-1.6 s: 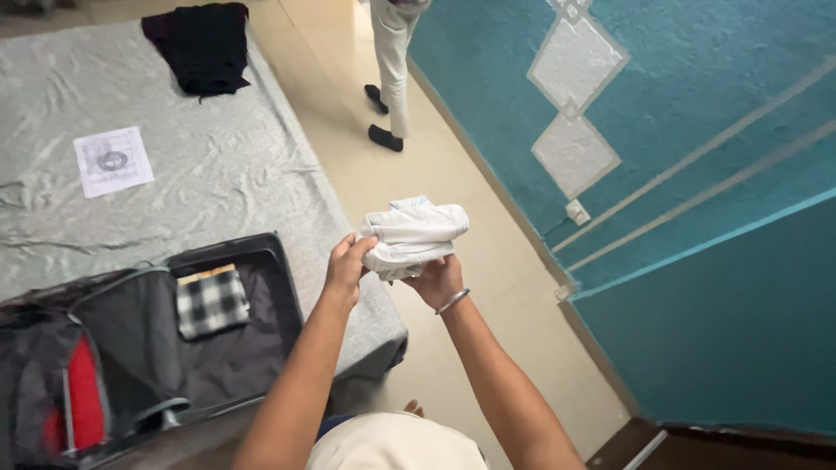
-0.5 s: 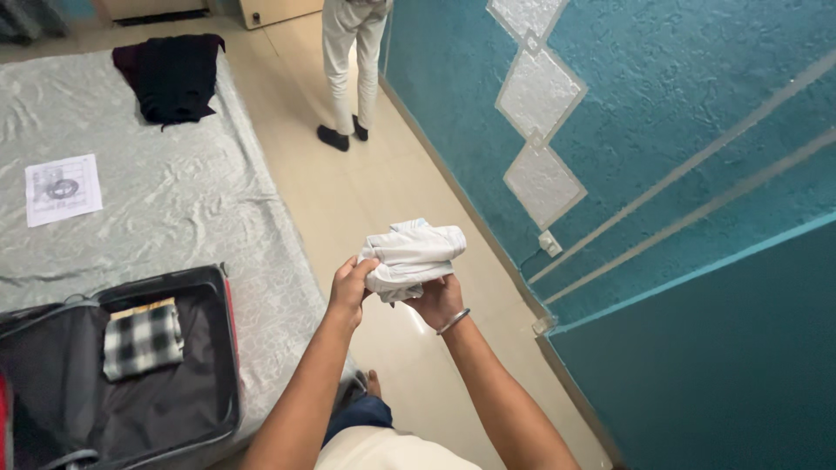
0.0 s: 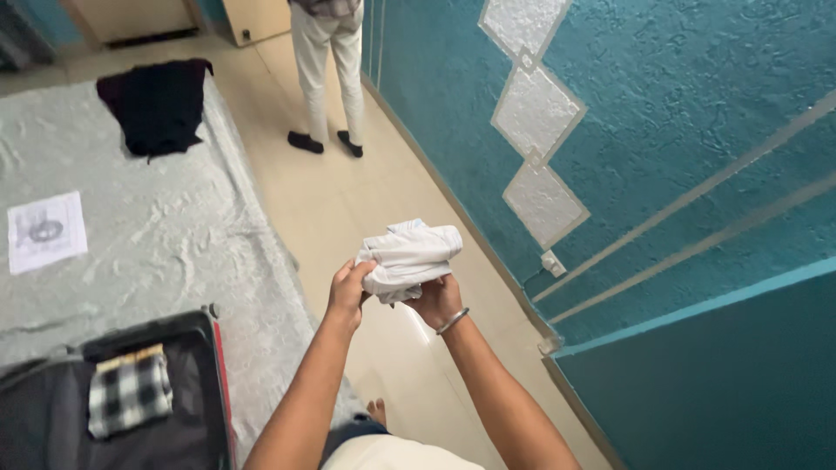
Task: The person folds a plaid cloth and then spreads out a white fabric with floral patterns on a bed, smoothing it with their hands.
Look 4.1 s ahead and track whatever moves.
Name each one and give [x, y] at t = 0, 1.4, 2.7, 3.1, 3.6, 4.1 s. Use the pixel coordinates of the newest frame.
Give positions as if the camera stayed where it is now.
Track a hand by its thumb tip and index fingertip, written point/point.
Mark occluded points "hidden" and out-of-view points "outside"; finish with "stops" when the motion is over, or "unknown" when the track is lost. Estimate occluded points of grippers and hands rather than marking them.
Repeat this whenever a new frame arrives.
white floral pillowcase: [408, 258] [332, 110] [237, 50] [224, 37] [232, 4] outside
left hand: [370, 265]/[374, 260] [308, 121]/[308, 125] [213, 59]/[216, 62] [202, 45]/[204, 49] [216, 15]/[213, 18] [215, 6]/[213, 10]
right hand: [437, 260]/[407, 255] [354, 104]/[333, 110] [258, 36]/[240, 46] [243, 22]/[225, 34] outside outside

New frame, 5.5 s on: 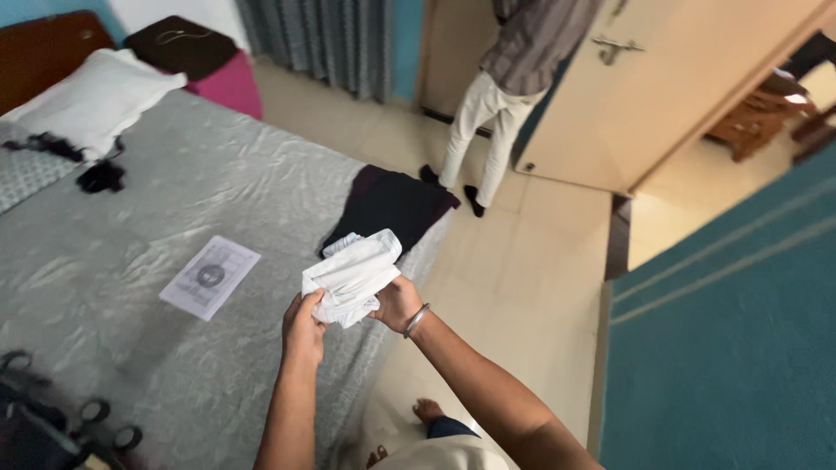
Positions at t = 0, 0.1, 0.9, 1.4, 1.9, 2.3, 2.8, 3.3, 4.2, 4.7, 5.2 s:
white floral pillowcase: [351, 277] [349, 273] [326, 272] [315, 299] [298, 339] [292, 348] [275, 349] [267, 352] stops
left hand: [318, 292]/[320, 281] [316, 289]/[318, 280] [305, 303]/[301, 299] [304, 334]/[300, 333] [282, 375]/[289, 381] [278, 376]/[283, 380] [265, 372]/[266, 371] [256, 375]/[255, 376] stops
right hand: [383, 266]/[353, 267] [381, 262]/[352, 264] [351, 250]/[327, 256] [339, 275]/[321, 275] [326, 318]/[309, 326] [313, 325]/[297, 334] [290, 328]/[276, 336] [279, 333]/[264, 339] stops

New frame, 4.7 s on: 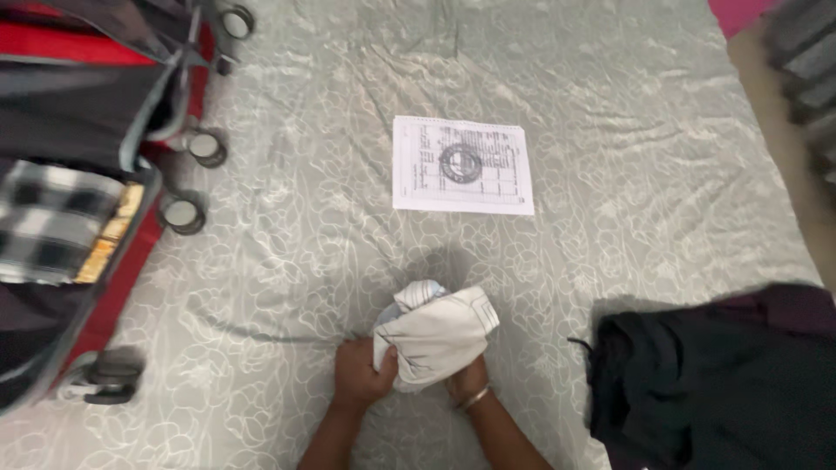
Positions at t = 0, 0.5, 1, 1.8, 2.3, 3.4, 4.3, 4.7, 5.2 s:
white floral pillowcase: [435, 334] [431, 336] [437, 332] [438, 328] [438, 330] [416, 341] [375, 342] [384, 303] [396, 290]
printed paper sheet: [462, 164] [462, 164] [462, 164] [469, 171] [441, 132] stops
left hand: [395, 350]/[388, 355] [394, 351]/[390, 352] [396, 346]/[393, 343] [420, 198]/[409, 197] [404, 198]/[405, 198] [357, 328]/[341, 298] [206, 314]/[223, 303] [222, 304]/[126, 288] [341, 340]/[321, 313]
right hand: [465, 329]/[445, 312] [468, 335]/[446, 316] [476, 333]/[450, 312] [466, 323]/[443, 307] [465, 321]/[442, 305] [488, 351]/[486, 338] [522, 296]/[527, 289] [560, 294]/[576, 278] [471, 327]/[471, 312]

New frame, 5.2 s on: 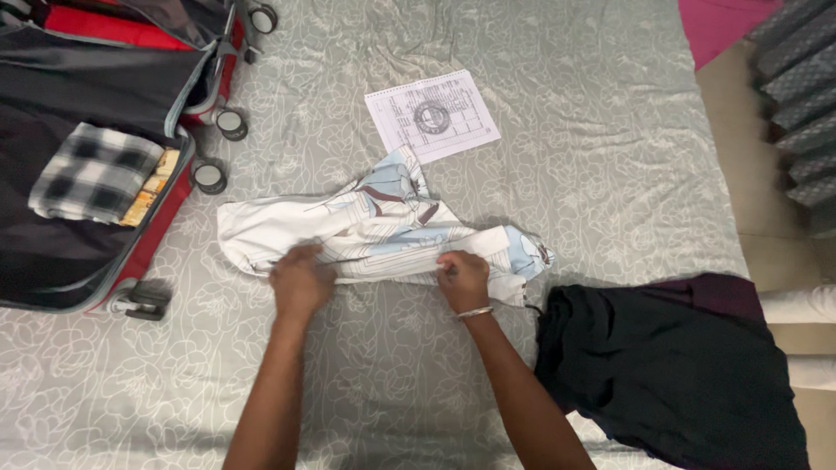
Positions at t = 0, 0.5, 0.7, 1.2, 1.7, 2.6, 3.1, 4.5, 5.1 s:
white floral pillowcase: [381, 235] [385, 231] [388, 232] [390, 239] [386, 251] [391, 253] [375, 225] [381, 232] [381, 238]
left hand: [334, 269]/[319, 247] [288, 260]/[265, 249] [291, 259]/[274, 251] [299, 261]/[285, 255] [296, 264]/[234, 260] [391, 198]/[397, 181] [283, 157]/[242, 120] [377, 310]/[376, 306] [278, 313]/[282, 299]
right hand: [440, 272]/[441, 259] [455, 268]/[463, 254] [454, 264]/[454, 251] [459, 266]/[453, 261] [470, 273]/[499, 271] [496, 244]/[506, 233] [520, 200]/[532, 194] [435, 313]/[431, 303] [471, 323]/[468, 315]

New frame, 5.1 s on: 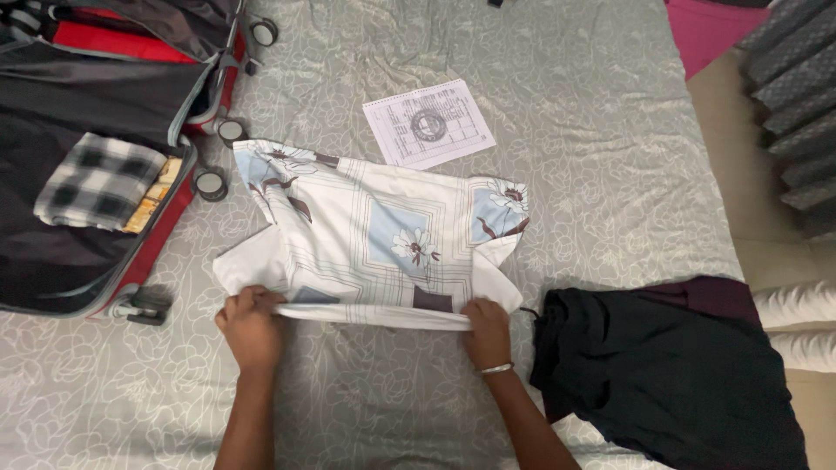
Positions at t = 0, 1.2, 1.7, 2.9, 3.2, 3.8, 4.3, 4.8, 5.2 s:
white floral pillowcase: [379, 238] [368, 246] [353, 261] [357, 273] stops
left hand: [276, 311]/[281, 298] [212, 292]/[197, 275] [200, 328]/[181, 300] [266, 299]/[239, 273] [278, 308]/[250, 275] [343, 290]/[330, 257] [263, 271]/[233, 245] [382, 317]/[374, 280] [381, 314]/[372, 282]
right hand: [467, 322]/[464, 313] [460, 341]/[456, 334] [486, 343]/[484, 336] [466, 306]/[499, 281] [459, 304]/[488, 277] [420, 294]/[439, 258] [475, 281]/[509, 259] [378, 319]/[381, 286] [373, 323]/[383, 285]

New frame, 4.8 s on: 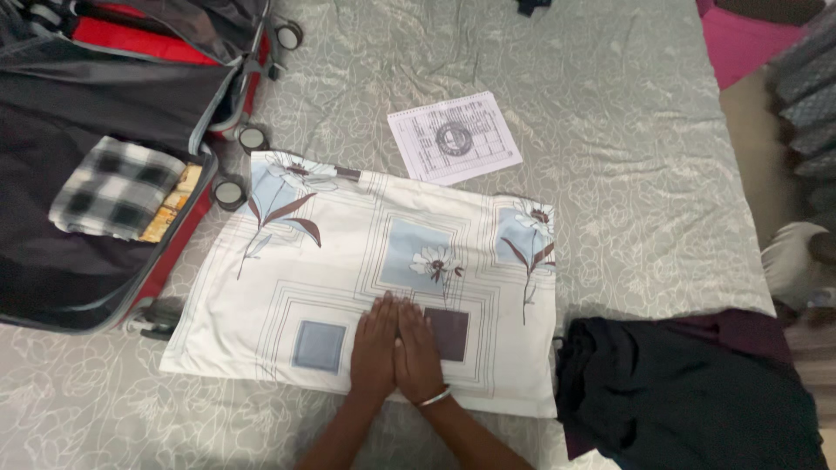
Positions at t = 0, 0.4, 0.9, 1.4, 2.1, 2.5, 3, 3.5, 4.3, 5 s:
left hand: [401, 338]/[394, 299] [401, 335]/[392, 301] [399, 339]/[389, 300] [389, 341]/[374, 300] [363, 334]/[345, 295] [356, 330]/[336, 294] [442, 341]/[435, 305] [440, 346]/[427, 305] [337, 323]/[326, 286] [254, 303]/[220, 273]
right hand: [397, 339]/[401, 305] [392, 343]/[403, 305] [400, 339]/[413, 303] [418, 348]/[444, 306] [459, 350]/[487, 310] [463, 348]/[496, 311] [439, 343]/[445, 308] [438, 345]/[466, 309] [343, 320]/[360, 280] [271, 316]/[292, 270]

